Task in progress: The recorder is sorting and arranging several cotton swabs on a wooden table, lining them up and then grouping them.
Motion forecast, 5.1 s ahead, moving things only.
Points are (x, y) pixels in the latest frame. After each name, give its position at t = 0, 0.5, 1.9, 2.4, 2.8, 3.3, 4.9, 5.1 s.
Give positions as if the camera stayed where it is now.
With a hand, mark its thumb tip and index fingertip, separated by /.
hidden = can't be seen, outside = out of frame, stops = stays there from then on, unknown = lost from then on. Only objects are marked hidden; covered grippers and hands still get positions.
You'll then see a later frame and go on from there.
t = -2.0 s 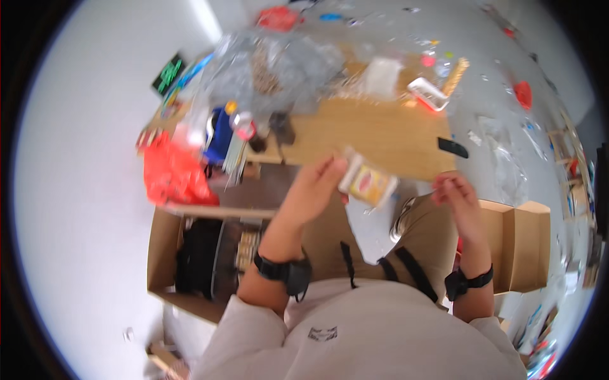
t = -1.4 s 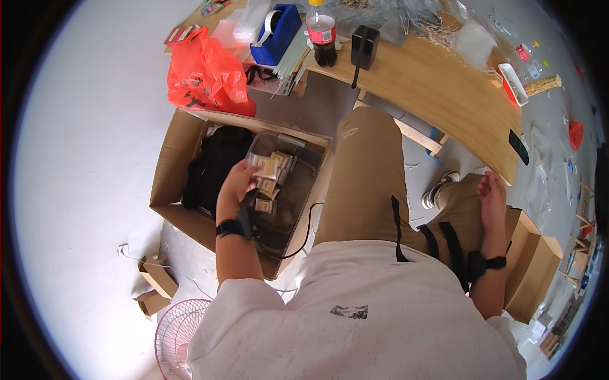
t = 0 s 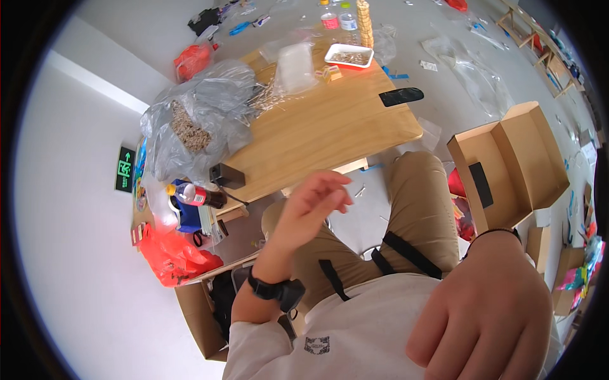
small clear plastic bag: hidden hidden (283, 95) (348, 159) (353, 184) (356, 194) (357, 199) (358, 198)
left hand: (343, 195)/(350, 182) (333, 129)/(337, 123) (283, 107)/(283, 117) (335, 167)/(334, 166) (352, 190)/(351, 192) (354, 192)/(356, 190) (359, 194)/(358, 194) (358, 194)/(358, 194)
right hand: outside (489, 235)/(478, 248) (368, 157)/(366, 166) (373, 159)/(374, 163) (358, 184)/(363, 178) (365, 191)/(367, 190) (364, 196)/(363, 193) (365, 197)/(362, 192)

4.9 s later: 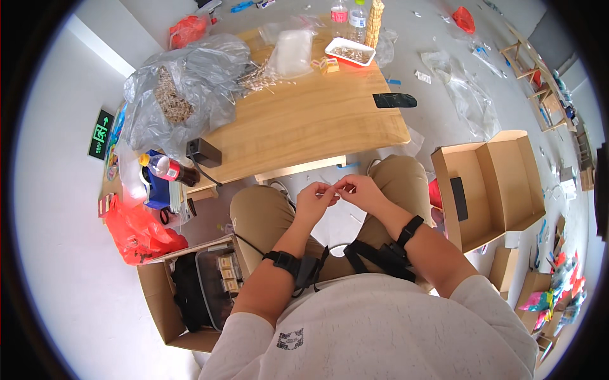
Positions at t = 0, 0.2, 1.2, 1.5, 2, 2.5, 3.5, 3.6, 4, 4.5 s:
small clear plastic bag: (336, 194) (338, 194) (339, 193) (339, 194) (338, 196) (341, 184) (430, 105) (432, 105) (422, 109) (417, 107)
left hand: (338, 189)/(338, 189) (338, 189)/(337, 189) (336, 193)/(328, 190) (338, 194)/(327, 189) (339, 193)/(328, 187) (335, 190)/(333, 182) (331, 197)/(330, 181) stops
right hand: (344, 192)/(343, 189) (345, 193)/(342, 188) (342, 211)/(336, 182) (342, 213)/(335, 184) (339, 213)/(335, 187) (340, 199)/(345, 175) (426, 112)/(433, 98) (431, 113)/(436, 99) (424, 119)/(426, 105) (417, 118)/(418, 103)

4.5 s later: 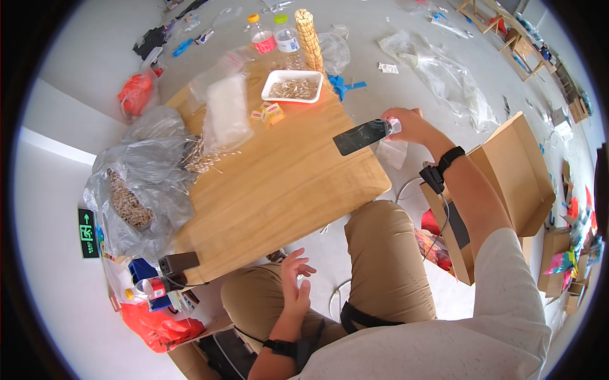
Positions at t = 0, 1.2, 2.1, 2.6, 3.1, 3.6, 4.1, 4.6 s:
small clear plastic bag: (389, 126) (377, 131) stops
small bunch of cotton swabs: hidden hidden (195, 163) (195, 170) (261, 201) (271, 201) (275, 204) (271, 198)
right hand: (393, 141)/(390, 121) (347, 145)/(348, 137) (307, 222)/(307, 227) (304, 218)/(304, 223) (305, 210)/(304, 212) (308, 206)/(309, 206) stops

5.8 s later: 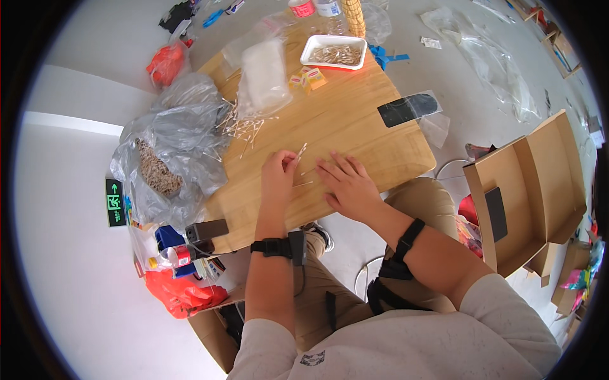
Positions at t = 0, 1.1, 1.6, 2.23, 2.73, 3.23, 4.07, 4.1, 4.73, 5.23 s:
small bunch of cotton swabs: (306, 171) (307, 173) (319, 168) (317, 170) (314, 173) (311, 176) (311, 176) (311, 176) (317, 169) (318, 166)
left hand: (300, 161)/(297, 157) (314, 179)/(308, 166) (324, 172)/(321, 164) (322, 174)/(316, 162) (320, 182)/(313, 164) (271, 144)/(266, 133) (297, 161)/(291, 158) (297, 161)/(292, 158) (333, 178)/(312, 157) (326, 173)/(307, 152)
right hand: (333, 196)/(324, 168) (337, 182)/(324, 155) (343, 168)/(336, 142) (344, 176)/(333, 156) (355, 165)/(348, 164) (353, 170)/(345, 168) (351, 171)/(344, 169) (351, 171)/(344, 169) (350, 168)/(343, 167) (353, 166)/(346, 165)

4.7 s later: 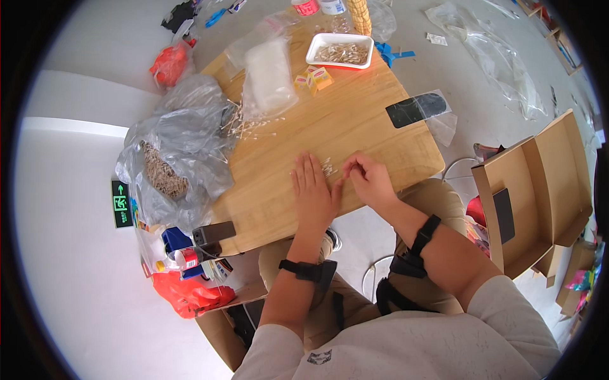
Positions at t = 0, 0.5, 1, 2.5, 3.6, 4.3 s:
left hand: (341, 179)/(319, 158) (334, 174)/(314, 152) (316, 170)/(314, 151) (320, 177)/(318, 169) (300, 159)/(295, 141) (331, 183)/(323, 158)

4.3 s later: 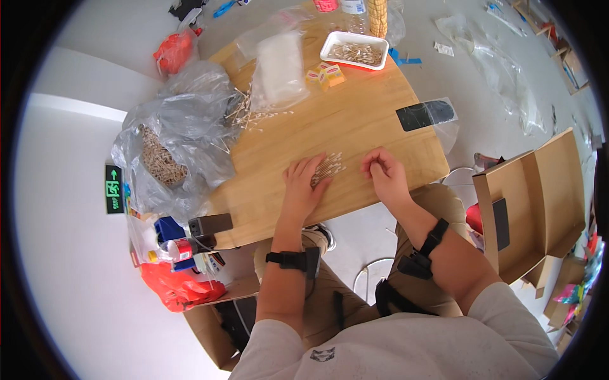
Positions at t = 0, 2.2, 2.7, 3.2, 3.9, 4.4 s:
left hand: (334, 180)/(328, 154) (281, 168)/(300, 147) (284, 167)/(303, 147) (350, 173)/(326, 142) (296, 165)/(309, 139) (309, 163)/(319, 143)
right hand: (378, 165)/(368, 163) (332, 199)/(324, 164) unknown

